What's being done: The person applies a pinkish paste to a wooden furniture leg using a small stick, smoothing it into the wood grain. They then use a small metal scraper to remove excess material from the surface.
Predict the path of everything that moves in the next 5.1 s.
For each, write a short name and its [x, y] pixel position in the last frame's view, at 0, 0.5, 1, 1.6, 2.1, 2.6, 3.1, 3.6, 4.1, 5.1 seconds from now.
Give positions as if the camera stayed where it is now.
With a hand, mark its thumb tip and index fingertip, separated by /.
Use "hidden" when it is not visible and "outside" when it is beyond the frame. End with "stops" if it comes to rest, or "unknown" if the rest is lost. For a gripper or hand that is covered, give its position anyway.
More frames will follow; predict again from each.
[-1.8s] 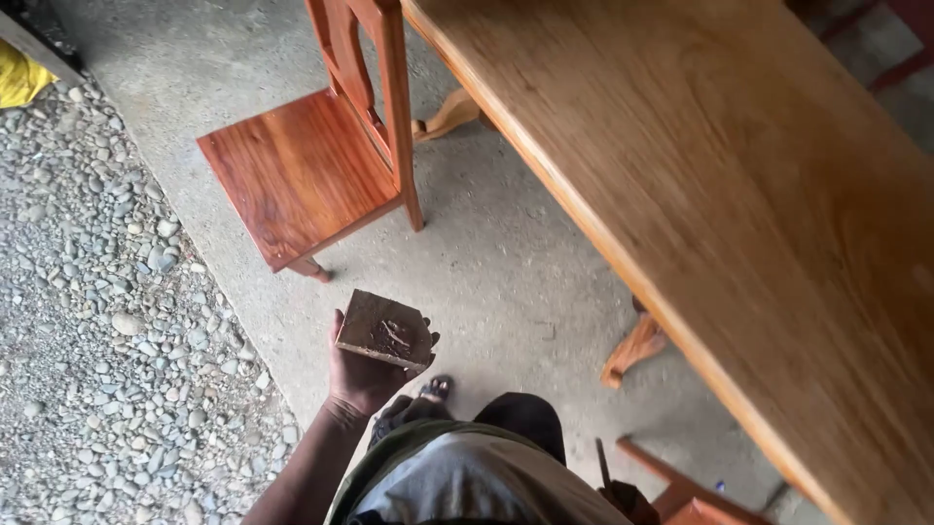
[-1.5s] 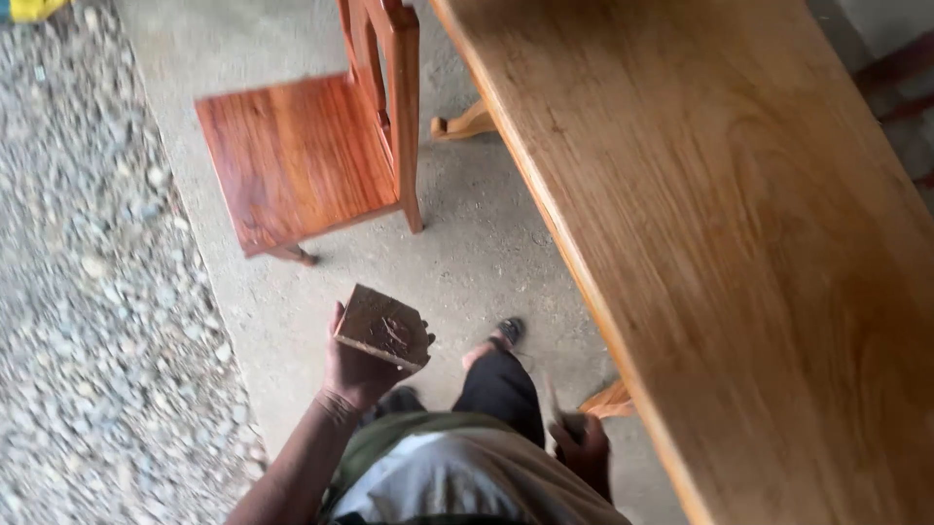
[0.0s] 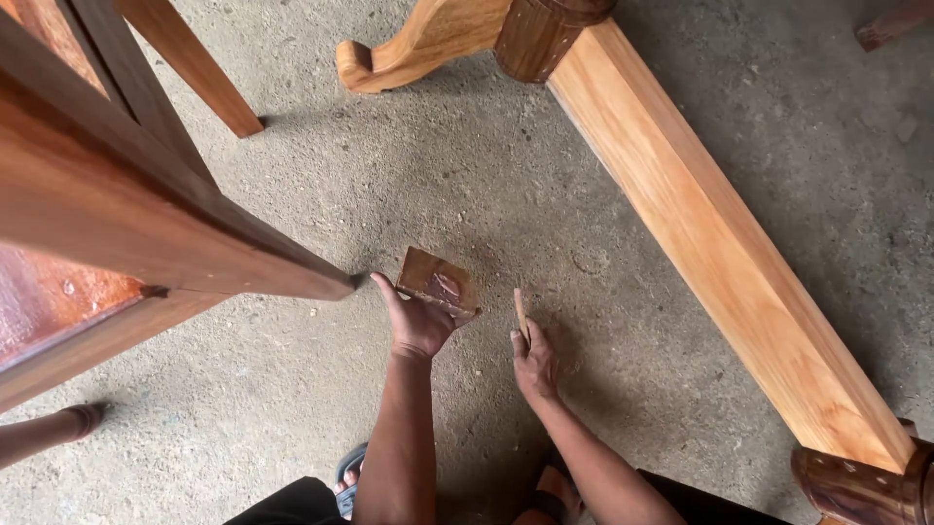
wooden block with pink paste: [438, 283] [429, 289] [432, 289] [455, 275] [442, 275] [439, 267] [469, 277] [473, 291] [435, 272] [435, 272]
small wooden stick: [521, 316] [512, 320] [509, 325] [526, 248] [509, 325] [490, 306] [500, 320] [534, 245] [529, 108] [494, 72]
left hand: [370, 279]/[433, 263] [363, 290]/[419, 269] [362, 299]/[424, 273] [374, 258]/[447, 237] [356, 255]/[449, 225] [358, 256]/[442, 223] [417, 265]/[472, 254] [440, 270]/[466, 271] [365, 218]/[320, 219] [369, 226]/[327, 228]
right hand: [516, 333]/[524, 320] [506, 335]/[511, 335] [511, 337]/[515, 337] [541, 269]/[533, 256] [523, 344]/[517, 318] [514, 323]/[507, 304] [517, 333]/[508, 320] [547, 260]/[539, 247] [549, 109]/[538, 99] [515, 66]/[507, 56]

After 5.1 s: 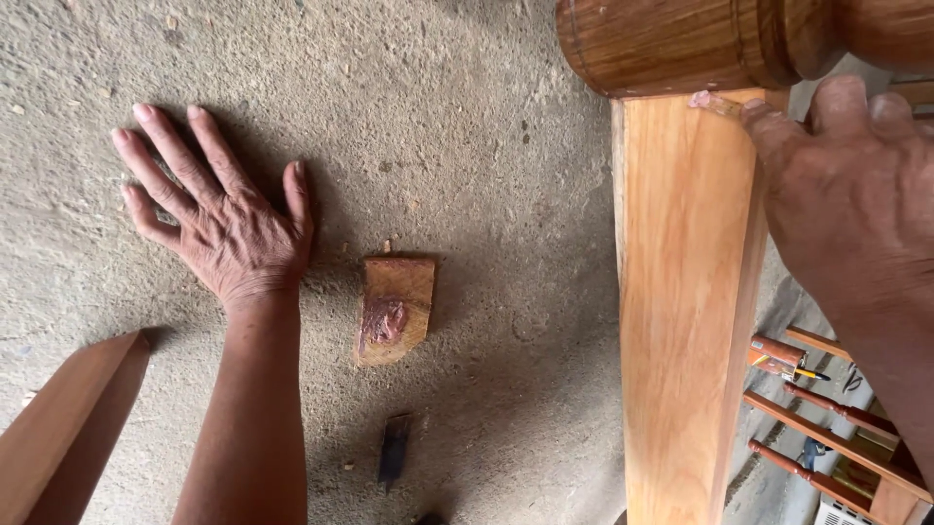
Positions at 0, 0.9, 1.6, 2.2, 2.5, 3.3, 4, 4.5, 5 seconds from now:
small wooden stick: [727, 108] [730, 111] [821, 142] [817, 175] [802, 150] [747, 107] [754, 155] [655, 180] [680, 149]
left hand: [299, 164]/[186, 110] [298, 164]/[185, 110] [289, 155]/[175, 100] [292, 165]/[177, 107] [293, 164]/[176, 107] [297, 162]/[181, 104] [293, 167]/[172, 109] [265, 183]/[112, 108] [265, 180]/[117, 103]
right hand: [776, 147]/[776, 113] [771, 156]/[750, 112] [876, 170]/[859, 124] [821, 211]/[826, 176] [805, 184]/[815, 152] [778, 161]/[766, 109] [741, 190]/[760, 160] [619, 208]/[645, 198] [643, 176]/[665, 174]

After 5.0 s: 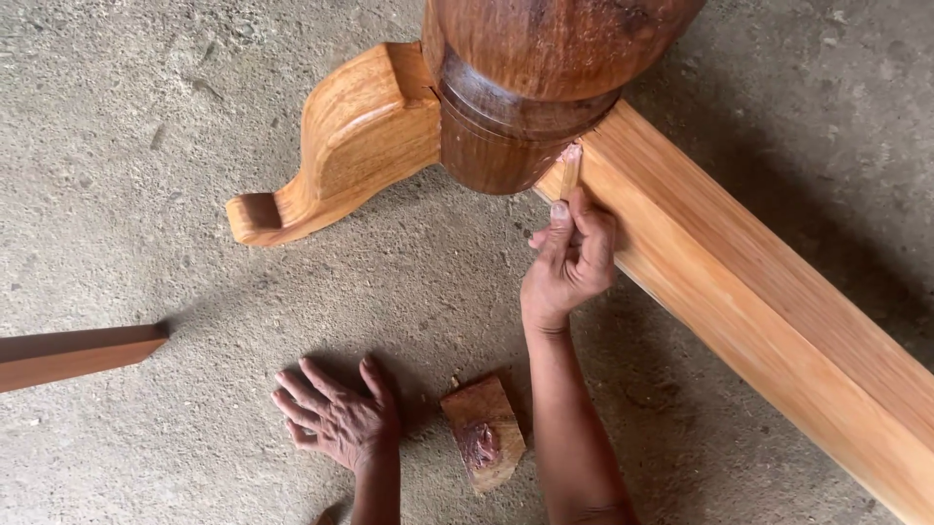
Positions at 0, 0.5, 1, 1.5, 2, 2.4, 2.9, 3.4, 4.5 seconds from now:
small wooden stick: [569, 175] [563, 177] [554, 190] [563, 184] [550, 182] [567, 201] [561, 184] [554, 203] [541, 195]
right hand: [560, 212]/[571, 200] [551, 206]/[553, 201] [547, 229]/[551, 224] [546, 215]/[550, 217] [527, 211]/[528, 215] [550, 229]/[556, 222] [545, 202]/[547, 209] [545, 237]/[553, 217] [535, 215]/[536, 200]

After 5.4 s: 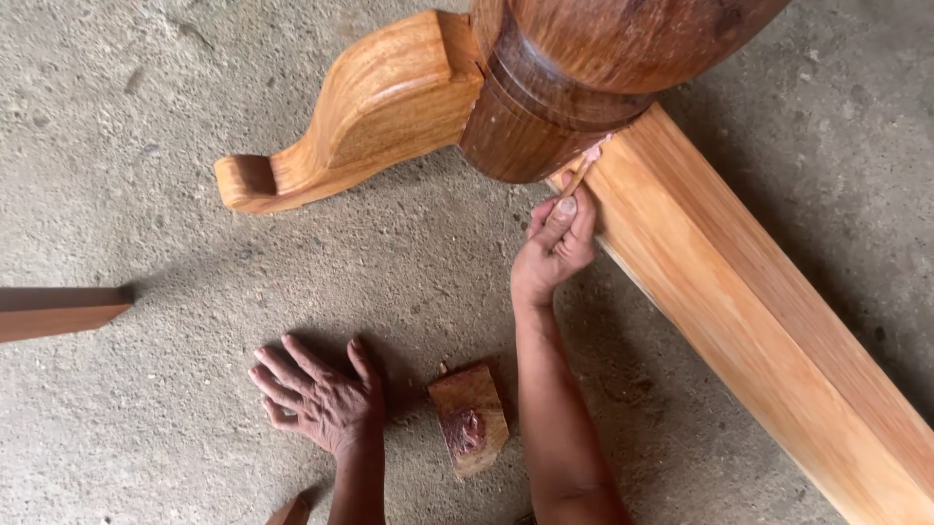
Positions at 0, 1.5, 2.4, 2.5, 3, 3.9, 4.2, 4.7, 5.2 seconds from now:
small wooden stick: [579, 175] [569, 186] [573, 183] [573, 181] [564, 188] [568, 194] [571, 181] [550, 206] [582, 186]
right hand: [567, 198]/[568, 174] [553, 202]/[552, 208] [560, 210]/[562, 192] [557, 205]/[559, 188] [550, 207]/[551, 194] [556, 222]/[572, 207] [555, 200]/[557, 202] [538, 227]/[539, 229] [562, 219]/[574, 205]

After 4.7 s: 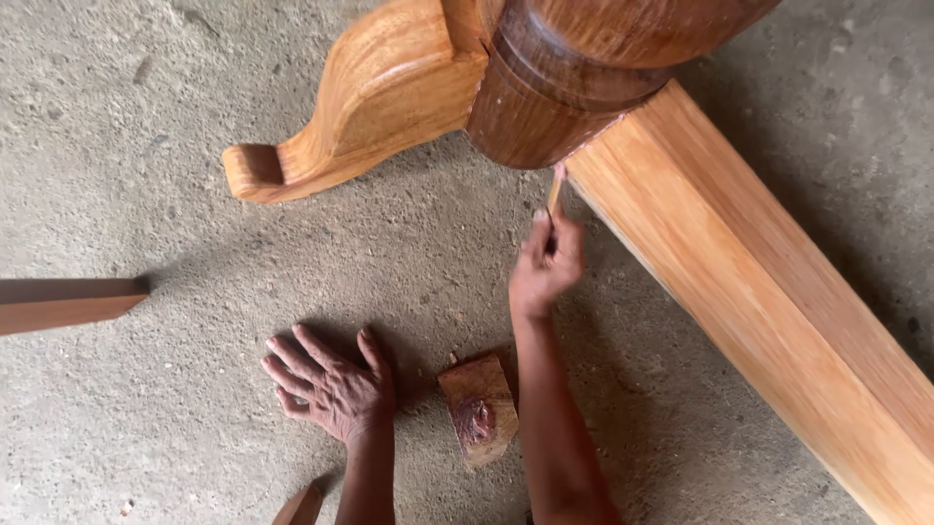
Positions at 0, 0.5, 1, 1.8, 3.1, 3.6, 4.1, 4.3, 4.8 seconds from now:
small wooden stick: [555, 194] [586, 171] [571, 168] [570, 166] [548, 230] [572, 185] [555, 152] [556, 148] [573, 156]
left hand: [363, 333]/[289, 330] [362, 332]/[288, 330] [364, 331]/[287, 328] [365, 332]/[288, 330] [362, 336]/[289, 337] [369, 335]/[299, 338] [372, 332]/[307, 335] stops
right hand: [543, 217]/[543, 218] [566, 206]/[578, 191] [546, 192]/[562, 180] [553, 196]/[567, 183] [577, 249]/[568, 232] [594, 163]/[575, 154] [579, 153]/[575, 149] [594, 149]/[594, 144] unknown

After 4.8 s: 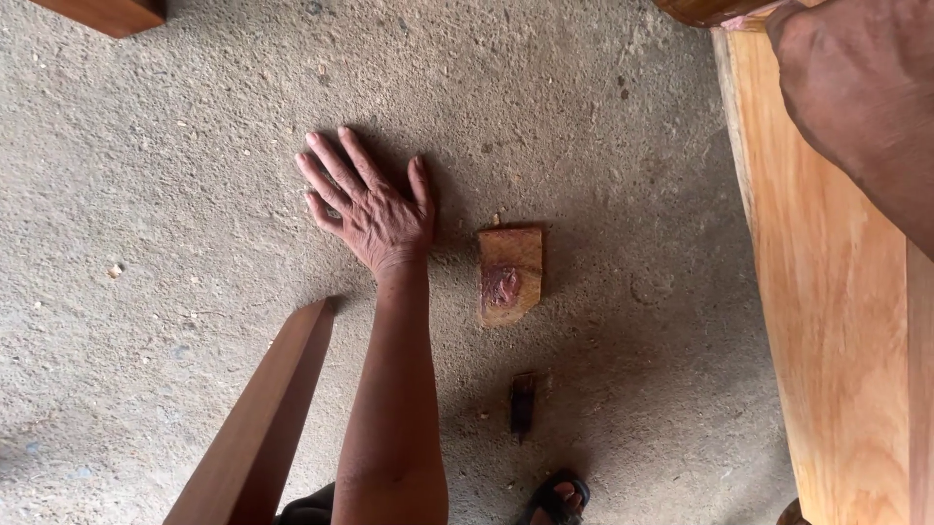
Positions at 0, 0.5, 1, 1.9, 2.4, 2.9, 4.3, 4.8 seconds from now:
small wooden stick: [778, 38] [816, 54] [690, 90] [677, 89] [712, 98] [692, 90] [848, 40] [858, 17]
left hand: [415, 159]/[335, 131] [419, 163]/[338, 133] [417, 174]/[332, 138] [420, 176]/[336, 140] [418, 180]/[334, 145] [417, 181]/[333, 144] [428, 179]/[348, 150] [427, 176]/[348, 148]

